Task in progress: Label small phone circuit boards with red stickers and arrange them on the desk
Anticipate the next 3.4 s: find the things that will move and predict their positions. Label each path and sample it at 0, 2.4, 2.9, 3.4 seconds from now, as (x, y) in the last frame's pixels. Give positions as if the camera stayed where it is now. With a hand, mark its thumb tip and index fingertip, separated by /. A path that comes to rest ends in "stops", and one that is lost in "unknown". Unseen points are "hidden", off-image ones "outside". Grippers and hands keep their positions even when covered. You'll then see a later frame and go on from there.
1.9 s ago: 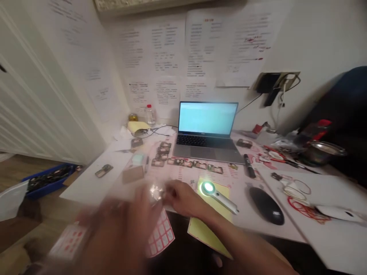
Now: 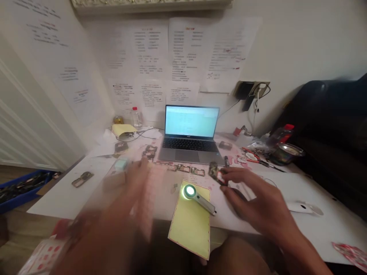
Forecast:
stack of phone circuit boards: (225, 145) hidden (224, 142) (193, 222)

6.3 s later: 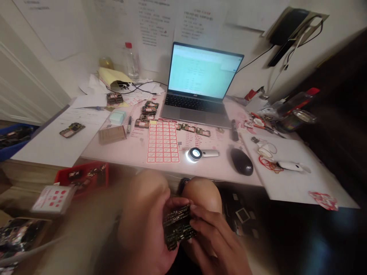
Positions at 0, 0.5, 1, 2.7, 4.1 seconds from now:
stack of phone circuit boards: (178, 225) (179, 233) (215, 202) (215, 162) (219, 193)
left hand: (170, 190)/(182, 202) (176, 195)/(178, 201) (214, 203)/(205, 178) (211, 165)/(217, 152) (217, 199)/(213, 178)
right hand: (194, 234)/(189, 224) (178, 250)/(179, 222) (214, 210)/(216, 192) (222, 163)/(221, 145) (245, 165)/(239, 174)

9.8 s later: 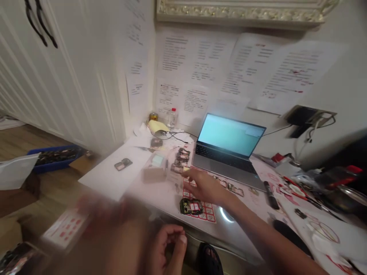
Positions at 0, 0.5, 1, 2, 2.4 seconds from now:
black pen: (166, 164) (184, 179) (218, 206) stops
left hand: (182, 231)/(182, 233) (173, 231)/(176, 232) (184, 215)/(182, 201) (190, 207)/(195, 196) (190, 207)/(195, 196)
right hand: (180, 190)/(181, 179) (169, 167)/(172, 161) (200, 196)/(203, 199) (204, 202)/(204, 209) (203, 201)/(204, 209)

